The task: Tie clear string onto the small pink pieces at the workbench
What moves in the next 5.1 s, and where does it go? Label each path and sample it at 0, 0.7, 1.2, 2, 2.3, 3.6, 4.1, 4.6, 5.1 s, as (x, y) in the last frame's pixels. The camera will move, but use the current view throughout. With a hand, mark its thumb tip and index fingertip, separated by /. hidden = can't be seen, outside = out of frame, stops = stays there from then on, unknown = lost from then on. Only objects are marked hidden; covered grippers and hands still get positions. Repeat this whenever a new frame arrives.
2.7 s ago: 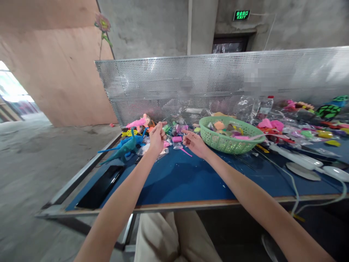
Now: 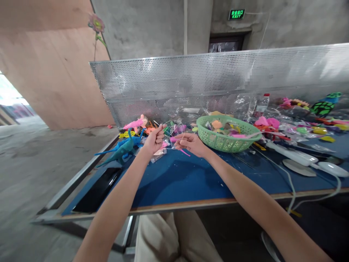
thin clear-white string: (172, 138) (172, 143) (173, 143) (171, 137) (171, 139) (171, 135) (172, 126) stops
left hand: (162, 125)/(164, 126) (168, 126)/(170, 129) (167, 126)/(169, 130) (164, 124)/(166, 128) (162, 122)/(165, 126) (164, 124)/(168, 127) (157, 120)/(162, 122) stops
right hand: (180, 141)/(175, 137) (177, 150)/(172, 143) (177, 149)/(172, 140) (177, 146)/(172, 140) (178, 146)/(173, 143) (178, 143)/(179, 145) (181, 138)/(177, 137) (179, 145)/(174, 138) (178, 146)/(177, 142)

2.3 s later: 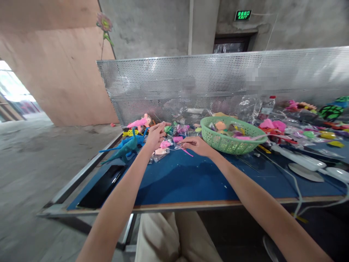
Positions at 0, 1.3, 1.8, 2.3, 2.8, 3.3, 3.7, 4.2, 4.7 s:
thin clear-white string: (176, 138) (176, 135) (177, 126) (175, 128) (175, 128) (178, 120) (179, 120) (181, 120) (176, 143)
right hand: (182, 146)/(177, 143) (182, 143)/(182, 145) (185, 138)/(181, 137) (184, 145)/(179, 138) (183, 145)/(182, 141) (182, 142)/(180, 133) (181, 138)/(179, 134) (185, 134)/(183, 134) (187, 146)/(179, 149)

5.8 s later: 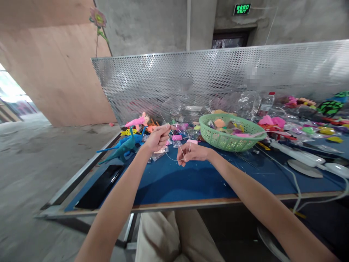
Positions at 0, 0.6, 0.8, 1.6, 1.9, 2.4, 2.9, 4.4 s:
thin clear-white string: (173, 159) (174, 166) (173, 162) (175, 119) (175, 119) (175, 119) (176, 120) (183, 154)
left hand: (170, 125)/(172, 130) (174, 131)/(174, 136) (169, 127)/(171, 132) (159, 119)/(163, 122) (160, 119)/(164, 121) (160, 119)/(163, 122) (160, 119)/(164, 121) (169, 147)/(171, 148)
right hand: (184, 161)/(179, 160) (184, 166)/(181, 163) (182, 161)/(181, 157) (189, 139)/(181, 143) (185, 140)/(181, 141) (185, 142)/(186, 143) (184, 134)/(187, 138) (191, 139)/(190, 141)

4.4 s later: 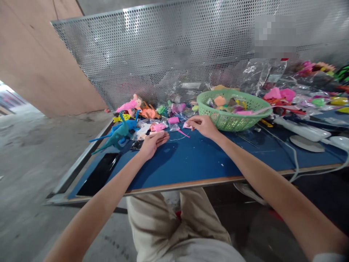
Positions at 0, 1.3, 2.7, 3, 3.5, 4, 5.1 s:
thin clear-white string: (179, 138) (180, 136) (180, 134) (181, 139) (184, 155) (182, 153) (182, 159)
left hand: (164, 132)/(166, 133) (181, 126)/(179, 107) (179, 123)/(181, 121) (180, 124)/(181, 122) (182, 122)/(182, 124) (183, 125)/(182, 127) (184, 125)/(180, 128)

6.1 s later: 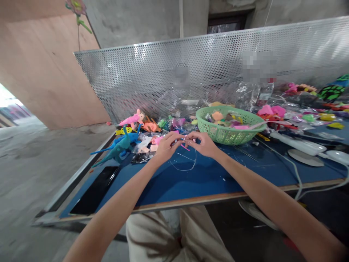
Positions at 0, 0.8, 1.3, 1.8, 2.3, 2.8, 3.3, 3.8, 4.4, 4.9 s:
thin clear-white string: (183, 170) (184, 169) (184, 171) (186, 169) (186, 169) (183, 160) (188, 153) (187, 152) (186, 158) (185, 156)
left hand: (183, 141)/(185, 138) (183, 140)/(184, 140) (183, 138)/(184, 140) (185, 137)/(183, 144) (185, 138)/(183, 143) (183, 143)/(185, 142) (182, 146)/(187, 145) (185, 144)/(185, 142) (184, 139)/(183, 139) (183, 139)/(183, 139)
right hand: (186, 141)/(186, 145) (185, 142)/(186, 145) (183, 142)/(185, 143) (185, 141)/(185, 139) (187, 139)/(186, 140) (187, 140)/(184, 140) (187, 143)/(185, 143) (186, 142)/(185, 141) stops

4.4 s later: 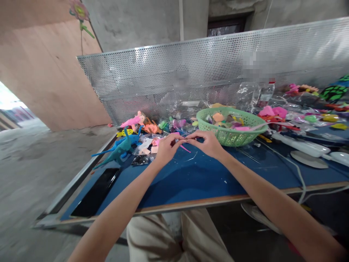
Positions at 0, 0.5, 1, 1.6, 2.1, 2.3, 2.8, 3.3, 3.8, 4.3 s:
thin clear-white string: (187, 160) (186, 158) (181, 164) (181, 165) (183, 164) (184, 162) (182, 165) (179, 166) (178, 167) (178, 162)
left hand: (184, 140)/(183, 140) (184, 141)/(184, 141) (179, 143)/(184, 142) (180, 147)/(185, 146) (180, 148)/(186, 146) (180, 148)/(187, 146) (182, 147)/(186, 145) (183, 144)/(184, 142) (176, 137)/(177, 136) (175, 137)/(177, 135)
right hand: (188, 140)/(185, 140) (189, 140)/(185, 141) (187, 140)/(187, 143) (189, 149)/(187, 153) (187, 149)/(190, 147) (187, 148)/(188, 151) (186, 149)/(189, 147) (185, 147)/(188, 152) (180, 139)/(184, 143) (179, 138)/(181, 142)

